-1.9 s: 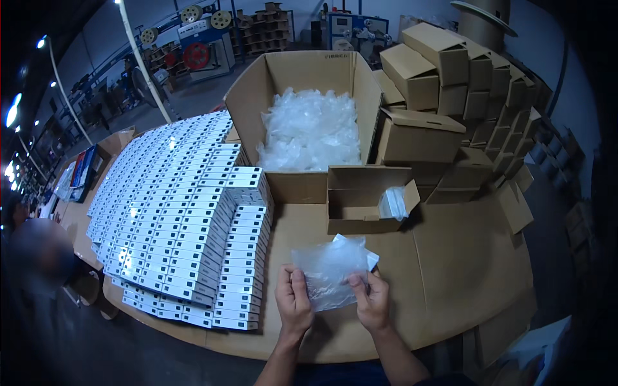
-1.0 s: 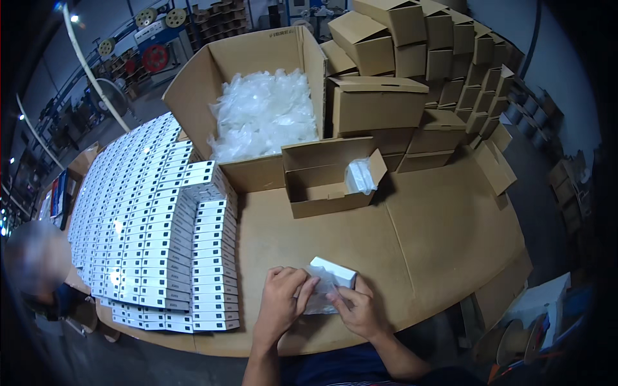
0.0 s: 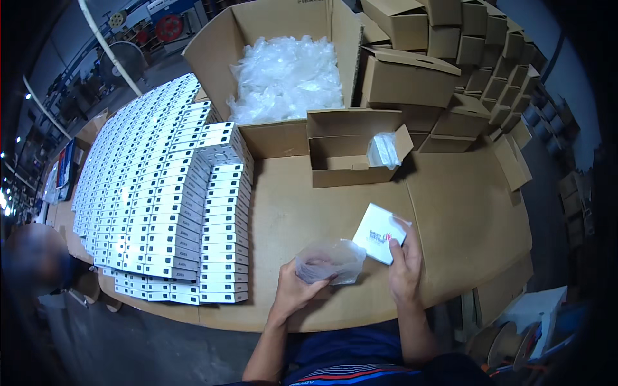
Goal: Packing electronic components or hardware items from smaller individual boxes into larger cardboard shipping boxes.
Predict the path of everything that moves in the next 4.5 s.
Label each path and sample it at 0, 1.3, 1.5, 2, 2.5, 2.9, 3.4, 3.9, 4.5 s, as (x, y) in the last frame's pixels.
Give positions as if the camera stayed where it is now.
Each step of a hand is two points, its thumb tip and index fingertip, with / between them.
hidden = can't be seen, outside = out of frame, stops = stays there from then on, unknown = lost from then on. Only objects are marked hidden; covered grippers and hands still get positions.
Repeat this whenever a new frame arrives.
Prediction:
white square plastic device: (380, 234) (324, 247) (322, 244) (322, 247) (326, 253) (328, 256) (330, 258) (340, 247) (338, 252)
clear plastic bag: (330, 262) (328, 269) (322, 262) (322, 259) (321, 248) (326, 256) (327, 254) (335, 247) (333, 253)
left hand: (333, 280)/(326, 261) (309, 260)/(318, 257) (301, 254)/(311, 249) (291, 250)/(300, 240) (283, 246)/(298, 232) (312, 254)/(319, 247) (300, 246)/(315, 248) (300, 254)/(291, 233) (320, 264)/(315, 246)
right hand: (392, 240)/(394, 217) (346, 235)/(349, 220) (343, 252)/(348, 237) (347, 248)/(350, 241) (336, 256)/(342, 235) (341, 258)/(340, 245) (334, 273)/(331, 257) (345, 259)/(350, 242) (349, 254)/(358, 231)

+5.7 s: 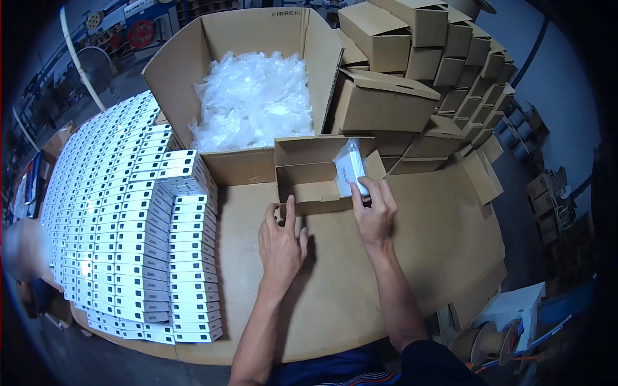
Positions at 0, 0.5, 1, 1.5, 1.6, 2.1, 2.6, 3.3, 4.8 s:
white square plastic device: (355, 174) (350, 176) (343, 178) stops
clear plastic bag: (351, 169) (347, 177) (341, 178) stops
white square plastic device: (175, 171) (175, 171) (175, 171) (177, 177) (177, 184) (190, 202) (289, 146) (265, 56) (330, 269)
clear plastic bag: hidden hidden hidden hidden hidden hidden hidden (210, 48) (302, 294)
left hand: (302, 231)/(290, 197) (300, 233)/(290, 199) (275, 233)/(258, 195) (199, 214)/(191, 192) (197, 213)/(184, 184) (207, 227)/(197, 207) (212, 128)/(212, 117) (190, 43)/(189, 46) (264, 280)/(261, 277)
right hand: (354, 185)/(361, 181) (347, 189)/(350, 186) (342, 199)/(360, 171) (217, 180)/(198, 139) (219, 179)/(198, 140) (229, 203)/(220, 179) (295, 164)/(280, 161) (244, 67)/(251, 48) (327, 283)/(319, 283)

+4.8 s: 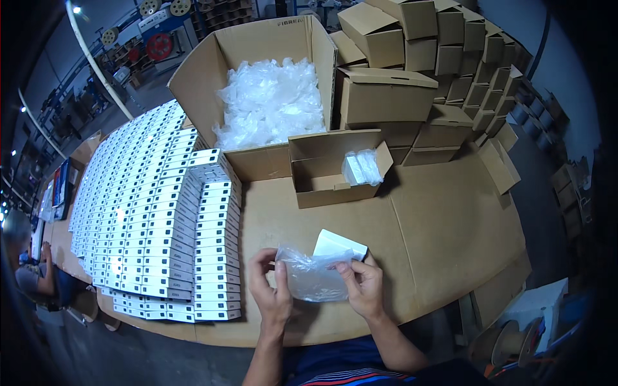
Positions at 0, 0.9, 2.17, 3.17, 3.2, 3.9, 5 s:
white square plastic device: (339, 251) (332, 265) (330, 263) (333, 271) (338, 267) (371, 234) (311, 247)
clear plastic bag: (314, 275) (318, 290) (319, 292) (302, 273) (309, 268) (315, 279) (317, 281)
left hand: (279, 261)/(277, 259) (308, 269)/(299, 262) (310, 278)/(307, 258) (262, 248)/(254, 228) (252, 250)/(245, 228) (323, 288)/(298, 263) (323, 287)/(308, 259)
right hand: (338, 266)/(331, 266) (334, 277)/(326, 282) (326, 282)/(332, 277) (330, 284)/(333, 286) (331, 282)/(334, 284) (390, 240)/(412, 205) (350, 245)/(318, 236)

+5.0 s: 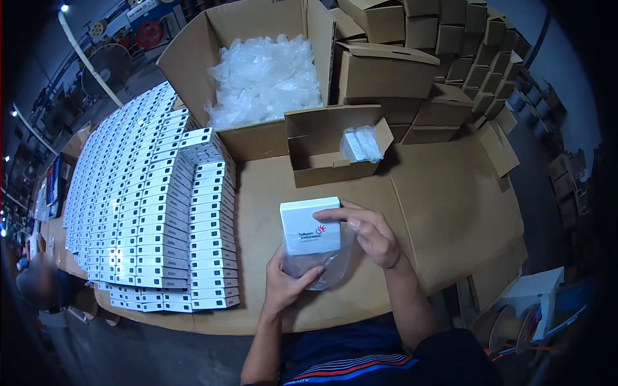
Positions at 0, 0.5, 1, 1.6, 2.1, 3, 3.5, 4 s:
white square plastic device: (311, 227) (301, 232) (309, 249) (313, 246) (311, 247) (322, 250) (314, 251) (333, 196)
clear plastic bag: (317, 262) (317, 261) (309, 243) (311, 247) (308, 242) (318, 251) (308, 253) (329, 195)
left hand: (323, 269)/(307, 240) (284, 247)/(293, 233) (273, 246)/(275, 223) (296, 243)/(301, 230) (287, 238)/(297, 239) (316, 261)/(310, 243) (311, 260)/(303, 243) (321, 214)/(305, 185)
right hand: (353, 223)/(318, 214) (334, 241)/(331, 204) (340, 231)/(338, 225) (322, 253)/(319, 243) (321, 257)/(316, 242) (330, 258)/(329, 241) (333, 261)/(331, 252) (349, 216)/(351, 206)

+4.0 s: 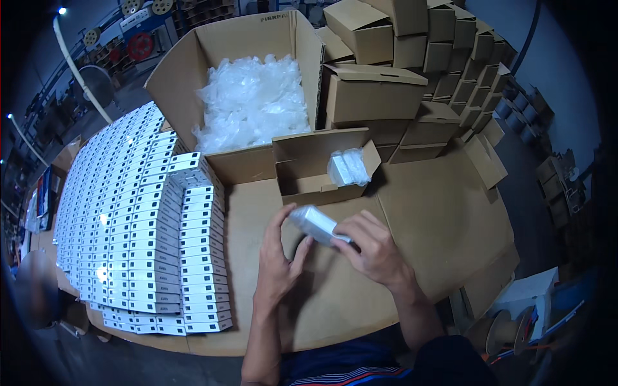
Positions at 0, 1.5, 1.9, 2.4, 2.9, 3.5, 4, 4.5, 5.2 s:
white square plastic device: (321, 226) (333, 173) stops
clear plastic bag: (317, 224) (330, 172) stops
white square plastic device: (183, 165) (183, 165) (183, 165) (180, 173) (200, 199) (256, 79) (257, 44) (292, 168) (324, 264)
clear plastic bag: hidden hidden hidden hidden hidden hidden (204, 50) (242, 179) (296, 274)
left hand: (309, 240)/(293, 212) (310, 228)/(291, 197) (274, 216)/(255, 190) (208, 199)/(187, 171) (219, 223)/(211, 206) (216, 75)/(204, 68) (185, 55)/(190, 60) (174, 173)/(193, 157) (269, 287)/(250, 282)
right hand: (337, 241)/(339, 232) (337, 199)/(338, 189) (327, 211)/(330, 182) (231, 226)/(226, 180) (241, 202)/(228, 184) (251, 99)/(239, 83) (235, 61)/(243, 43) (282, 175)/(282, 189) (318, 277)/(318, 281)

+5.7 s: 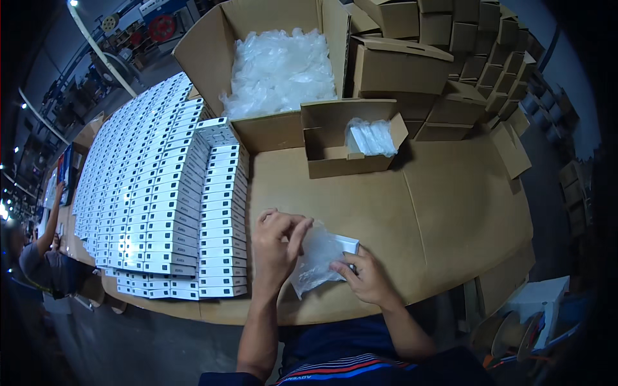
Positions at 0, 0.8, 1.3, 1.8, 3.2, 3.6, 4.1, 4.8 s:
white square plastic device: (338, 249) (342, 248) (384, 220) (351, 233) (331, 241) (314, 242) (323, 251) (334, 255)
clear plastic bag: (314, 259) (311, 254) (325, 265) (328, 269) (333, 267) (322, 261) (320, 248) (331, 253)
left hand: (304, 222)/(303, 229) (322, 259)/(313, 246) (330, 266)/(322, 254) (336, 271)/(324, 256) (301, 250)/(319, 244) (286, 250)/(299, 239) (291, 251)/(295, 230) (311, 250)/(318, 235)
right hand: (332, 265)/(336, 265) (338, 259)/(336, 258) (388, 230)/(401, 212) (360, 251)/(353, 240) (350, 248)/(331, 227) (338, 248)/(341, 234) (348, 247)/(347, 243) (355, 242)/(360, 244)

